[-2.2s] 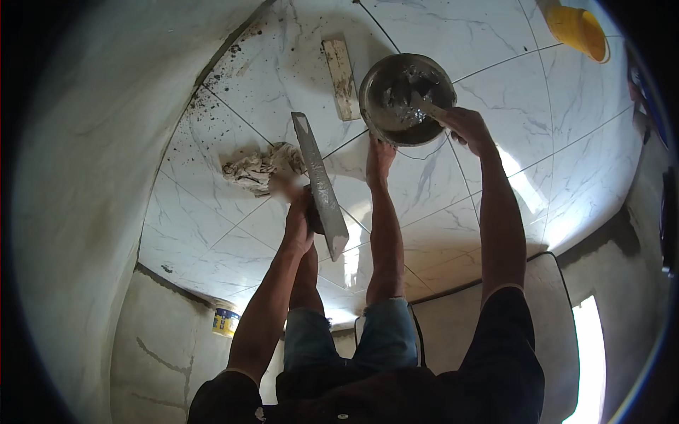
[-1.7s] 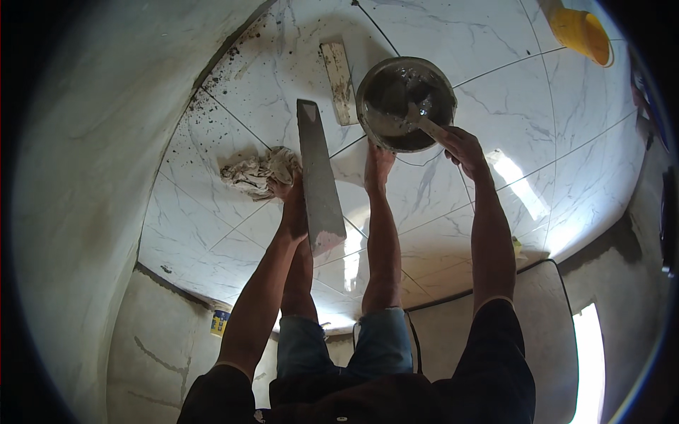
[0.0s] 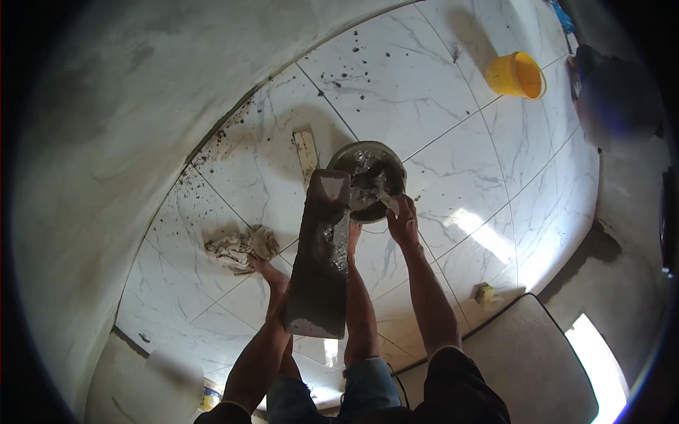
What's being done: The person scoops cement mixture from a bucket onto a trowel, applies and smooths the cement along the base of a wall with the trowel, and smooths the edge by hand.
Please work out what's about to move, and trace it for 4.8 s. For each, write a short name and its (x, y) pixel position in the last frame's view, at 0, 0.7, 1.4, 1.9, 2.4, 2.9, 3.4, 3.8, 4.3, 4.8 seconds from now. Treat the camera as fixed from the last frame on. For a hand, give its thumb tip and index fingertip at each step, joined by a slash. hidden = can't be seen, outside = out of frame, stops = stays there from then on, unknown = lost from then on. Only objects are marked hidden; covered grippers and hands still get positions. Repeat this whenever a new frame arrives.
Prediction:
large rectangular plastering trowel: (323, 252) (294, 244) (315, 255) (333, 289) (401, 382) (596, 351) (650, 235) hidden hidden (618, 123)
left hand: (254, 252)/(267, 241) (245, 253)/(255, 242) (289, 281)/(304, 274) (315, 315)/(334, 307) (400, 392)/(426, 373) (588, 358)/(599, 333) (636, 278)/(641, 256) unknown
right hand: (391, 211)/(396, 196) (397, 196)/(408, 185) (378, 250)/(372, 233) (433, 321)/(434, 317) (478, 309)/(477, 299) (564, 265)/(562, 255) (602, 231)/(597, 219) (599, 229)/(595, 221) (608, 110)/(602, 104) (575, 79)/(565, 71)

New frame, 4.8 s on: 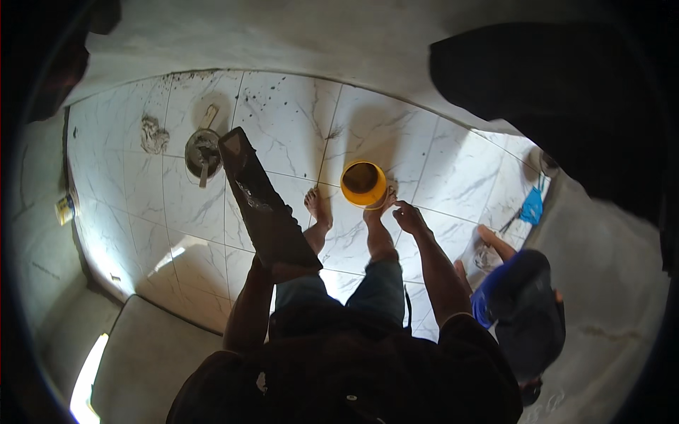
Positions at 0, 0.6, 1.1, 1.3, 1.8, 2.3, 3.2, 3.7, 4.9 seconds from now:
large rectangular plastering trowel: (261, 204) (300, 126) (294, 121) (289, 120) (288, 114) (304, 113) (402, 127) (433, 140) (460, 128)
yellow plastic bucket: (364, 184) (362, 185) (328, 154) (279, 146) (270, 134) stops
left hand: (261, 213)/(276, 209) (295, 136)/(307, 128) (284, 129)/(294, 122) (275, 130)/(285, 121) (277, 120)/(287, 112) (298, 115)/(309, 108) (396, 134)/(399, 131) (430, 148)/(431, 142) (479, 65)/(497, 58)
right hand: (394, 212)/(396, 203) (368, 167)/(361, 162) (337, 136)/(333, 132) (316, 122)/(315, 120) (296, 130)/(291, 117) (330, 136)/(329, 120) (420, 147)/(423, 138) (435, 148)/(438, 145) (469, 140)/(466, 138)

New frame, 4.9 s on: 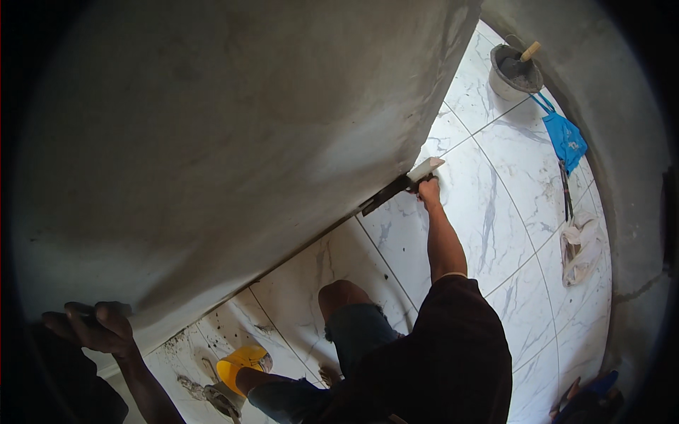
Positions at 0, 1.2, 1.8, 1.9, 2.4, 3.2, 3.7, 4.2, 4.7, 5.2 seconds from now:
large rectangular plastering trowel: (403, 183) (401, 198) (377, 220) (386, 221) (450, 237) (383, 222) (369, 201) (369, 201) (385, 201) (398, 200)
left hand: (96, 311)/(64, 303) (99, 311)/(65, 302) (99, 305)/(66, 299) (100, 305)/(66, 295) (102, 277)/(73, 260) (102, 279)/(73, 262) (99, 292)/(67, 276) stops
right hand: (425, 182)/(421, 183) (421, 193)/(421, 194) (396, 220)/(396, 222) (404, 224)/(404, 222) (455, 242)/(453, 250) (390, 226)/(389, 225) (371, 206)/(368, 208) (371, 206)/(369, 209) (391, 200)/(388, 204) (400, 205)/(397, 207)

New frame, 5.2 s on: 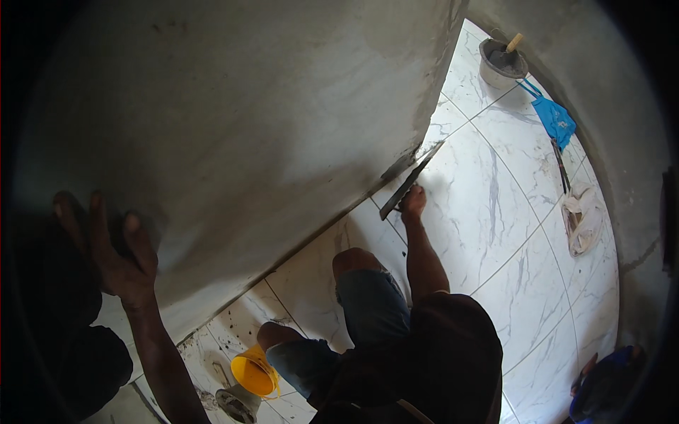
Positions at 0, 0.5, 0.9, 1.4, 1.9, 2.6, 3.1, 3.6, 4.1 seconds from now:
large rectangular plastering trowel: (411, 180) (386, 181) (393, 188) (430, 187) (437, 197) (425, 190) (441, 151) (388, 187) (391, 175)
right hand: (413, 184)/(410, 187) (390, 183)/(387, 184) (392, 194)/(389, 194) (434, 191)/(434, 196) (447, 194)/(452, 198) (431, 190)/(431, 194) (450, 153)/(442, 157) (394, 183)/(386, 183) (393, 179)/(392, 181)

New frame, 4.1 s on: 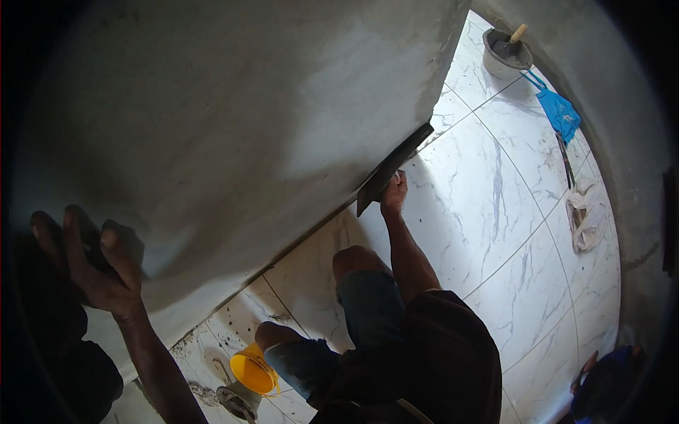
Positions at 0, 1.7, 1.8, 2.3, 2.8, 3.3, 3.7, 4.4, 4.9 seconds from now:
large rectangular plastering trowel: (390, 167) (447, 195) (450, 193) (456, 168) (445, 159) (465, 160) (463, 160) (390, 149) (402, 155)
left hand: (99, 227)/(63, 210) (104, 215)/(74, 191) (104, 214)/(75, 191) (101, 224)/(68, 206) (97, 230)/(63, 215) (106, 233)/(73, 222) (113, 222)/(84, 210) (119, 212)/(94, 192) unknown
right hand: (392, 172)/(391, 174) (461, 194)/(454, 199) (464, 191)/(457, 198) (473, 167)/(462, 172) (458, 152)/(454, 166) (477, 144)/(475, 163) (470, 157)/(457, 164) (412, 147)/(392, 141) (420, 152)/(400, 141)

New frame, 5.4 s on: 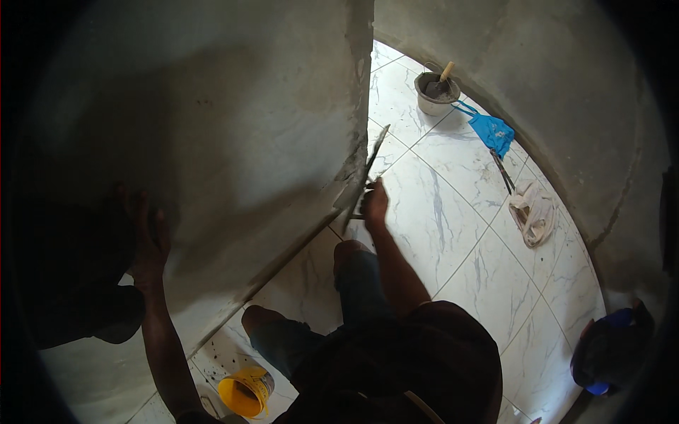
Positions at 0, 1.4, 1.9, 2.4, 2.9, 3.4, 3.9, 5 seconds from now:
large rectangular plastering trowel: (364, 180) (401, 205) (351, 214) (343, 213) (339, 212) (342, 209) (351, 218) (338, 215)
right hand: (379, 180)/(365, 186) (411, 198)/(407, 208) (359, 212)/(347, 212) (354, 214)/(344, 219) (344, 217)/(335, 219) (349, 210)/(339, 214) (360, 219)/(349, 222) (348, 217)/(336, 219)

